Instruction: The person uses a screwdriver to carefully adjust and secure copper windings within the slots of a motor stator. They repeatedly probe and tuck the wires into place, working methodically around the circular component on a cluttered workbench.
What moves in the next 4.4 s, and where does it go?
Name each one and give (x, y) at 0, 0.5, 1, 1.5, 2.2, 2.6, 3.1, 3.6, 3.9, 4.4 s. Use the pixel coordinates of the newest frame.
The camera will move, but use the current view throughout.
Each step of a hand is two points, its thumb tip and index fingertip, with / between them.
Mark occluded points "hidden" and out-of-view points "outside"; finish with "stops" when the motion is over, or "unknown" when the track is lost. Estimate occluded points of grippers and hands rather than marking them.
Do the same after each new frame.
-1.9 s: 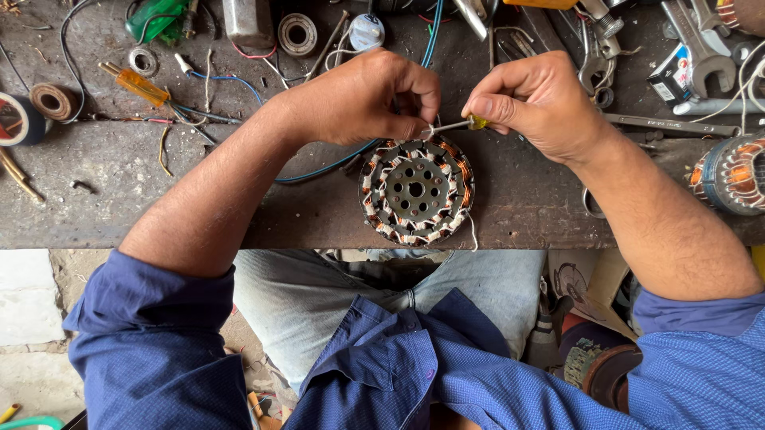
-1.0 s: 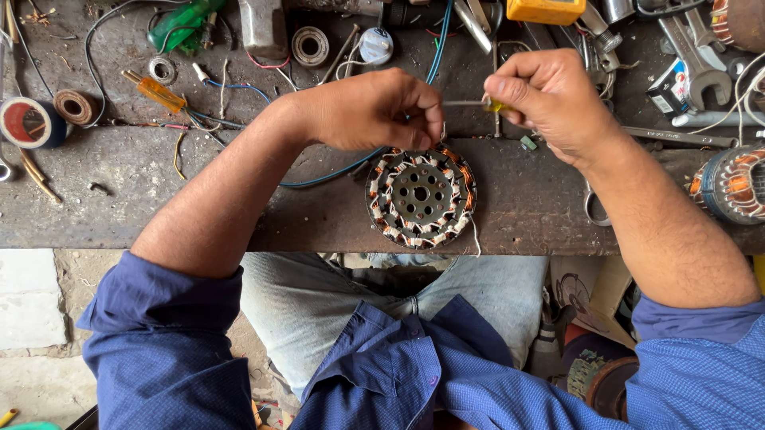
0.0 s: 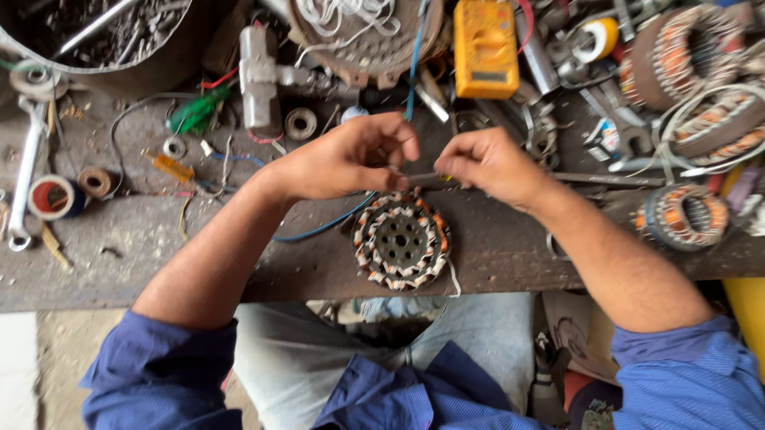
yellow-handled screwdriver: (443, 177) (446, 197) (453, 171) (461, 153) (458, 165) (446, 165) (444, 158) (448, 183) stops
white binding string: (400, 182) (362, 135) (372, 121) (345, 117) (336, 101) (331, 91) (396, 192) (377, 186) stops
left hand: (404, 191)/(413, 162) (325, 49)/(323, 53) (326, 53)/outside (392, 207)/(388, 196) (400, 204)/(399, 195) (391, 197)/(393, 191) (386, 189)/(387, 187) (377, 145)/(374, 139) stops
right hand: (439, 170)/(437, 173) (429, 215)/(430, 203) (446, 158)/(447, 158) (457, 137)/(461, 151) (455, 150)/(450, 156) (450, 159)/(446, 163) (445, 170)/(439, 158) (429, 197)/(426, 187) stops

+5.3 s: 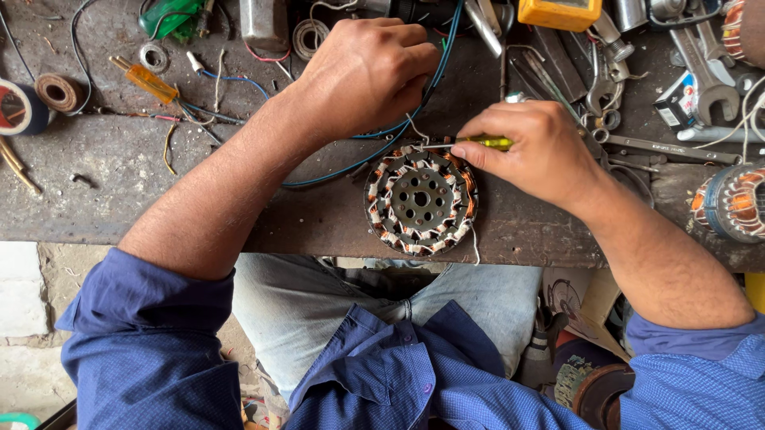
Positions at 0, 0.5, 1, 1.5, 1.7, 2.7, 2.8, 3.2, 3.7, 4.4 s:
yellow-handled screwdriver: (482, 142) (455, 136) (454, 127) (471, 151) (453, 135) (470, 136) (471, 134) (469, 141) (470, 117) (585, 84)
white binding string: (415, 128) (407, 128) (439, 130) (435, 144) (441, 138) (444, 131) (444, 131) (449, 131) (465, 150) (520, 77)
left hand: (415, 80)/(410, 72) (412, 83)/(426, 74) (427, 146)/(430, 133) (424, 138)/(427, 130) (427, 143)/(427, 133) (438, 129)/(436, 119) (439, 127)/(432, 117) (436, 137)/(437, 121) (433, 154)/(438, 132) (448, 150)/(449, 138)
right hand: (455, 153)/(463, 138) (460, 147)/(465, 142) (461, 134)/(461, 134) (454, 165)/(450, 153) (468, 137)/(457, 140) (443, 154)/(443, 136) (439, 150)/(439, 129) (441, 152)/(441, 145) (462, 125)/(455, 142) (631, 42)/outside

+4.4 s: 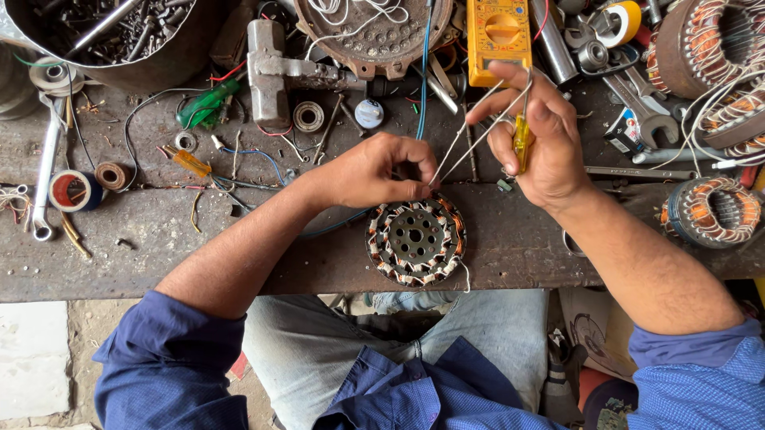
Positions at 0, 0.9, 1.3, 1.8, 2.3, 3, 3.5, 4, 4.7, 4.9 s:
yellow-handled screwdriver: (521, 134) (570, 105) (516, 133) (453, 166) (456, 144) (457, 145) (455, 148) (453, 148) (454, 154) (466, 137)
white binding string: (472, 134) (386, 121) (370, 179) (407, 187) (413, 194) (415, 201) (414, 200) (413, 198) (401, 202) (401, 204)
left hand: (426, 196)/(426, 186) (299, 43)/(308, 13) (368, 103)/(356, 70) (399, 173)/(395, 164) (399, 197)/(407, 191) (407, 201)/(406, 194) (408, 201)/(407, 195) (404, 200)/(406, 195) (396, 202)/(399, 198) (393, 204)/(397, 201)
right hand: (542, 102)/(495, 72) (583, 51)/(597, 21) (472, 133)/(474, 132) (446, 177)/(443, 157) (453, 153)/(446, 140) (455, 151)/(455, 131) (453, 150)/(451, 132) (451, 150)/(449, 133) (456, 168)/(449, 147) (466, 149)/(474, 141)

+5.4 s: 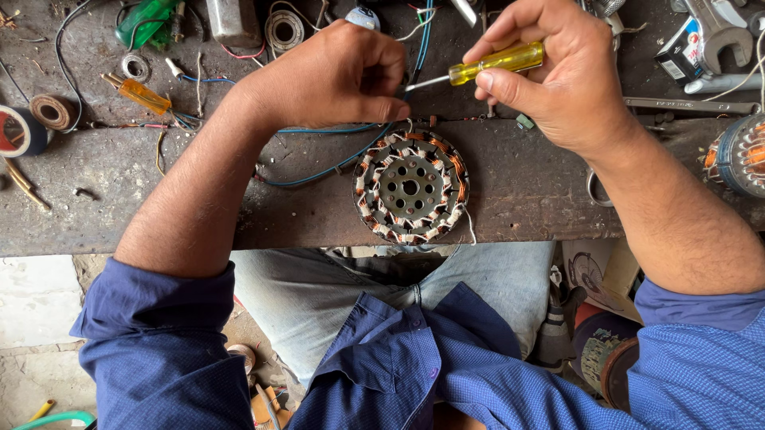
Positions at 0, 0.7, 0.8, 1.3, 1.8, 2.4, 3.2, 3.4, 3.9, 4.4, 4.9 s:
yellow-handled screwdriver: (476, 70) (460, 92) (458, 94) (458, 99) (457, 92) (456, 95) (452, 100) (453, 97) (456, 98) (453, 105) (461, 108)
white binding string: (409, 123) (415, 134) (415, 133) (410, 121) (408, 122) (406, 137) (411, 124) (411, 125) (413, 124) (413, 127) (418, 136)
left hand: (399, 116)/(378, 96) (416, 131)/(419, 119) (415, 130)/(418, 119) (392, 146)/(386, 125) (393, 146)/(390, 124) (399, 135)/(397, 130) (395, 117)/(395, 113) (399, 112)/(398, 104) (403, 115)/(399, 105) (405, 118)/(399, 107) (407, 141)/(403, 108)
right hand: (479, 72)/(491, 41) (466, 85)/(462, 57) (464, 89)/(459, 67) (468, 86)/(465, 81) (471, 77)/(471, 75) (470, 82)/(466, 74) (469, 83)/(462, 81) (472, 74)/(466, 66) (474, 78)/(467, 77) (473, 85)/(466, 83) (478, 85)/(471, 83)

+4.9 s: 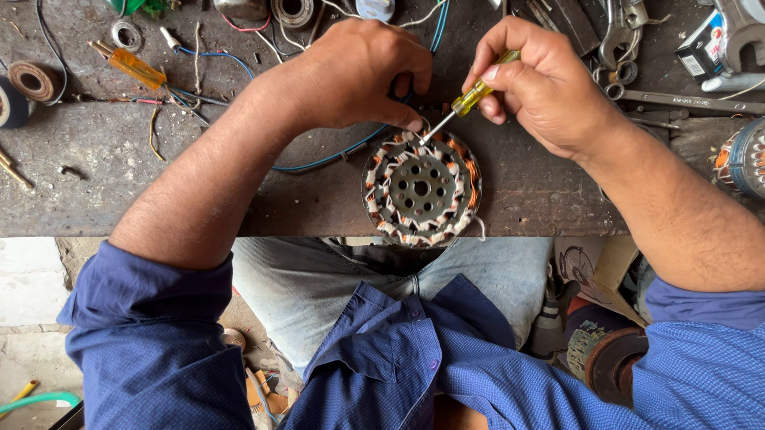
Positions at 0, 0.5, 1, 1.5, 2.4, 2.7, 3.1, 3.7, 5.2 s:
yellow-handled screwdriver: (470, 98) (485, 121) (524, 95) (515, 73) (497, 84) (481, 94) (478, 115) (482, 142) (502, 93)
white binding string: (424, 125) (436, 140) (433, 181) (433, 177) (432, 116) (430, 126) (428, 136) (441, 157) (445, 138)
left hand: (413, 131)/(410, 95) (415, 133)/(410, 94) (448, 173)/(465, 152) (417, 186)/(440, 168) (442, 152)/(463, 116) (434, 156)/(452, 127) (432, 126)/(426, 115) (428, 132)/(425, 116) (415, 197)/(466, 96)
right hand: (489, 73)/(482, 72) (483, 81)/(479, 74) (530, 39)/(524, 43) (535, 24)/(529, 26) (512, 36)/(503, 35) (493, 57)/(481, 57) (487, 71)/(479, 78) (476, 96)/(470, 104) (530, 26)/(512, 57)

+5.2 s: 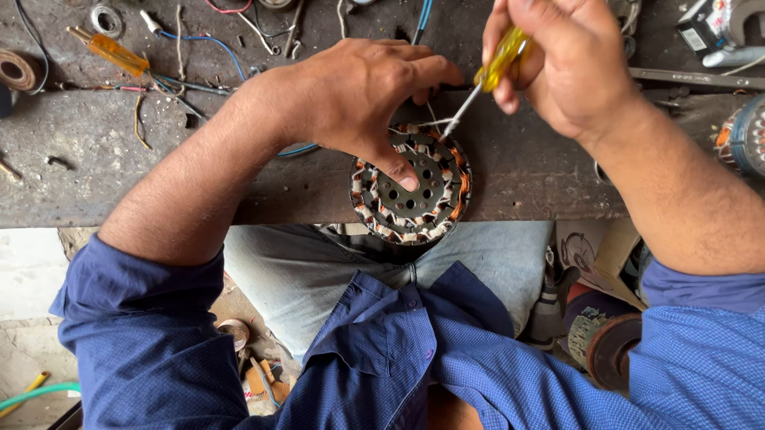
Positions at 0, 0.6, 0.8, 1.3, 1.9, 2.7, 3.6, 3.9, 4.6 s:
white binding string: (435, 122) (415, 129) (426, 140) (429, 141) (432, 136) (437, 125) stops
left hand: (405, 185)/(456, 77) (421, 159)/(414, 129) (418, 140)/(421, 129) (417, 150)/(423, 139) (428, 136)/(425, 126) (420, 122)/(426, 114) (422, 132)/(424, 126) (418, 153)/(427, 133) (416, 150)/(429, 140)
right hand: outside/(503, 32) outside/(512, 29) (491, 21)/(489, 39) (495, 33)/(489, 43) (514, 11)/(503, 39) (527, 1)/(512, 48) (492, 37)/(494, 29) (478, 59)/(488, 40) (481, 52)/(490, 41)

